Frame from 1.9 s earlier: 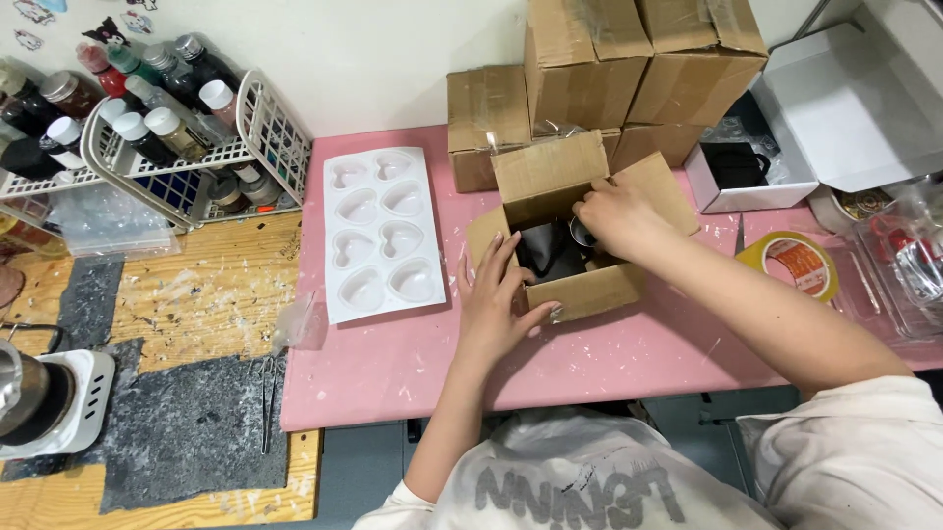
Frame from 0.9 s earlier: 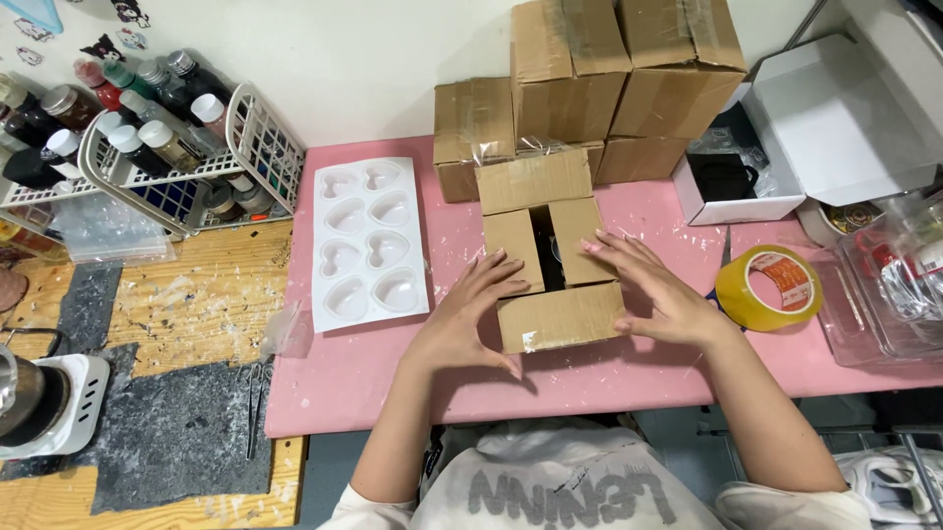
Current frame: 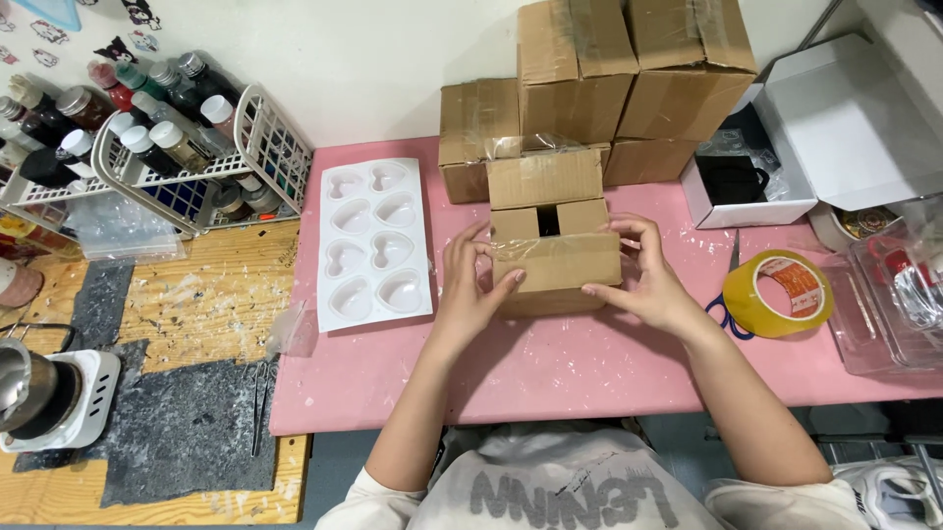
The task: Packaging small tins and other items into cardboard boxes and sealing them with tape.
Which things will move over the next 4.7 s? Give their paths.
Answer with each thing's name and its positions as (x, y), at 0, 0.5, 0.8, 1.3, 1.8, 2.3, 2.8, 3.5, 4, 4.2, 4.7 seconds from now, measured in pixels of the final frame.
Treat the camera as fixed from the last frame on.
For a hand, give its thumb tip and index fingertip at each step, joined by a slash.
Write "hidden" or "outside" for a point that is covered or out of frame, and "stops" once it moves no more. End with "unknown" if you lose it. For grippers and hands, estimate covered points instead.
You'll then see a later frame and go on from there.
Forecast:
left hand: (518, 270)/(496, 249) (532, 245)/(481, 194) (533, 248)/(485, 199) (531, 249)/(484, 201) (535, 238)/(478, 179) (565, 167)/(566, 146) (566, 166)/(569, 150) (568, 157)/(568, 162) (567, 159)/(567, 162) (560, 178)/(563, 166) (551, 179)/(546, 160)
right hand: (590, 286)/(617, 226) (571, 168)/(589, 136) (575, 160)/(580, 149) (588, 153)/(584, 141) (589, 175)/(602, 150) (585, 172)/(599, 154) (586, 165)/(589, 154) (580, 168)/(585, 153) (584, 168)/(590, 162) (590, 159)/(596, 153) (613, 137)/(607, 138)

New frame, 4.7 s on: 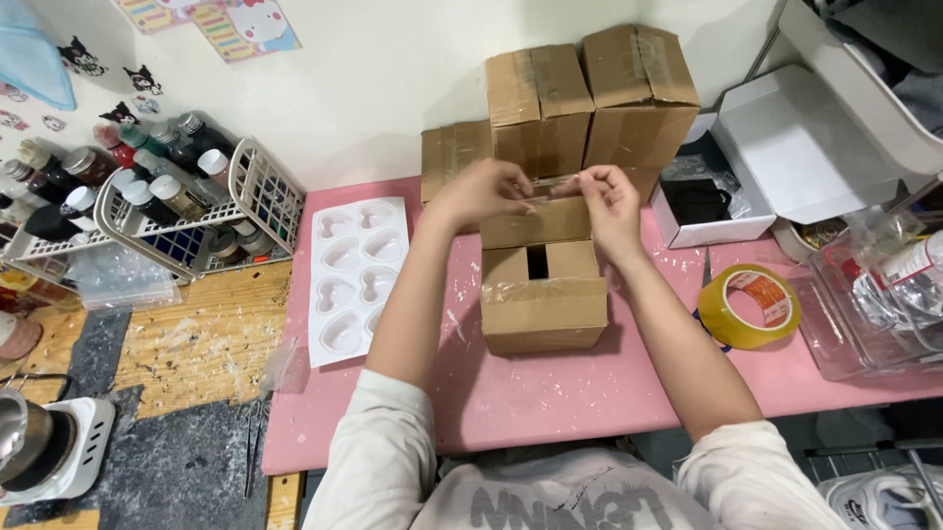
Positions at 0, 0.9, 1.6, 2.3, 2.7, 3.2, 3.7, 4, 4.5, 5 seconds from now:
cardboard box: (542, 287) (552, 303) (552, 311) (545, 300) (544, 293) (547, 295) (544, 295) (544, 298) (545, 304) (536, 311)
left hand: (527, 216)/(522, 199) (532, 303)/(517, 247) (540, 356)/(539, 300) (541, 346)/(537, 305) (579, 336)/(547, 294) (547, 319)/(526, 291) (543, 315)/(538, 293) (519, 327)/(513, 300) (513, 325)/(505, 299) (539, 287)/(489, 243)
right hand: (582, 177)/(576, 177) (581, 283)/(570, 264) (590, 316)/(570, 290) (559, 343)/(554, 302) (584, 337)/(592, 295) (594, 318)/(595, 288) (576, 317)/(573, 292) (590, 323)/(592, 301) (581, 340)/(600, 273) (557, 346)/(583, 279)

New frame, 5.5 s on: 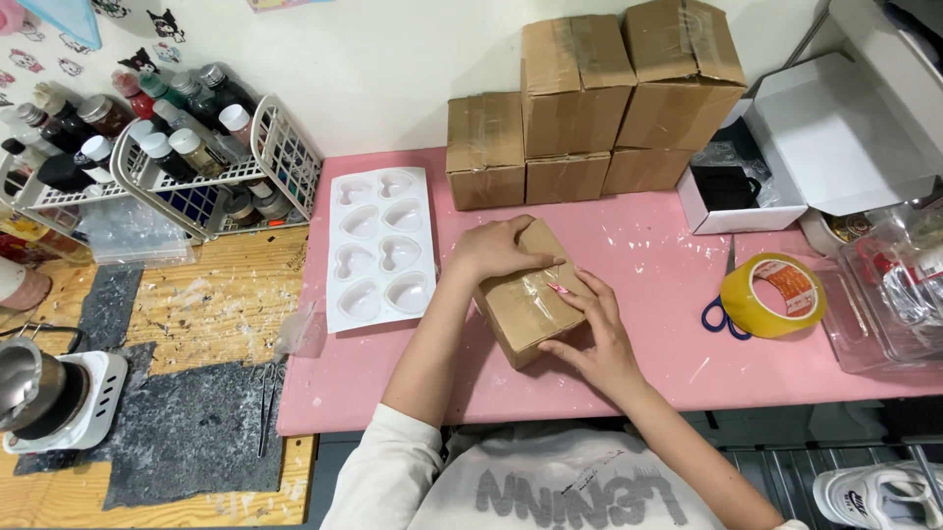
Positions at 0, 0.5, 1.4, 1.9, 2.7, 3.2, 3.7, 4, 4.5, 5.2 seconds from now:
cardboard box: (530, 293) (530, 293) (456, 111) (478, 93) (464, 91) (467, 89) (467, 89) (469, 95) (458, 151) (451, 178)
sealed cardboard box: (486, 150) (486, 150) (486, 150) (486, 150) (486, 150) (486, 150) (486, 150) (486, 183) (475, 236) (483, 260)
sealed cardboard box: (576, 84) (576, 84) (576, 84) (576, 84) (562, 74) (565, 69) (564, 74) (566, 80) (565, 136) (574, 165)
sealed cardboard box: (679, 75) (679, 75) (679, 75) (679, 75) (661, 66) (664, 65) (667, 69) (669, 73) (681, 131) (693, 166)
sealed cardboard box: (567, 178) (567, 178) (567, 178) (567, 178) (567, 178) (567, 178) (567, 178) (567, 178) (561, 232) (572, 256)
sealed cardboard box: (647, 169) (647, 169) (647, 169) (647, 169) (647, 169) (647, 169) (647, 169) (647, 169) (655, 224) (664, 251)
left hand: (550, 256)/(531, 222) (550, 272)/(528, 220) (412, 174)/(409, 150) (457, 185)/(429, 156) (542, 136)/(536, 88) (583, 86)/(565, 62) (597, 91)/(567, 58) (419, 108)/(394, 102) (398, 181)/(410, 181) (584, 202)/(561, 153)
right hand: (542, 347)/(565, 289) (534, 346)/(577, 283) (462, 172)/(491, 109) (583, 122)/(647, 87) (655, 98)/(694, 49) (633, 80)/(663, 39) (645, 67)/(659, 29) (711, 77)/(711, 66) (738, 155)/(723, 147) (618, 123)/(650, 69)

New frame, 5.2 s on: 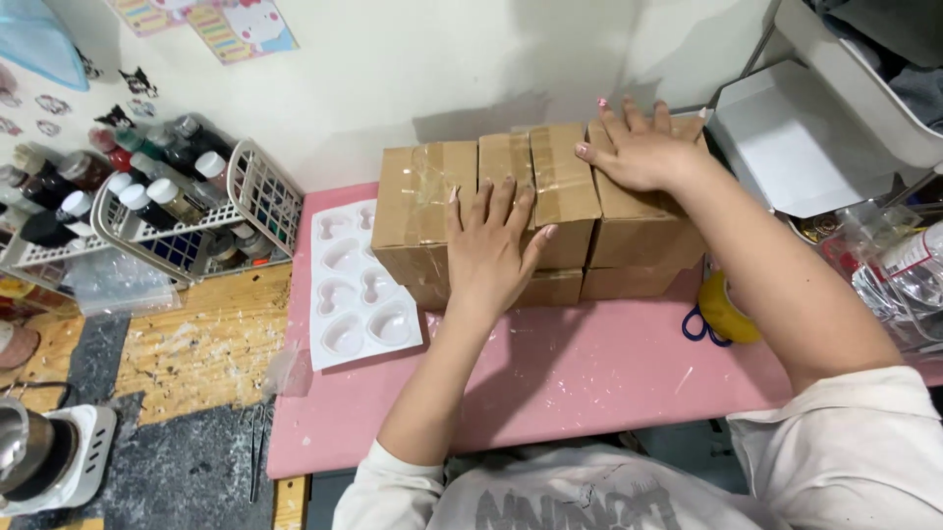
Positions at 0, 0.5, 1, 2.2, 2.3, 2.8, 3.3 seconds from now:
yellowish packing tape roll: (729, 306) (729, 306) (729, 306) (743, 284) stops
blue-handled scissors: (700, 314) (700, 314) (700, 314) (700, 314) (680, 300) (722, 300) (746, 288)
left hand: (550, 228)/(526, 183) (538, 203)/(511, 166) (554, 209)/(504, 163) (665, 371)/(670, 336) (666, 355)/(667, 341) (681, 371)/(708, 339) (537, 369)/(543, 352)
right hand: (578, 152)/(605, 102) (660, 158)/(705, 111) (661, 127)/(687, 99) (717, 316)/(720, 280) (715, 317)/(721, 281) (728, 318)/(729, 311) (767, 312)/(787, 311)

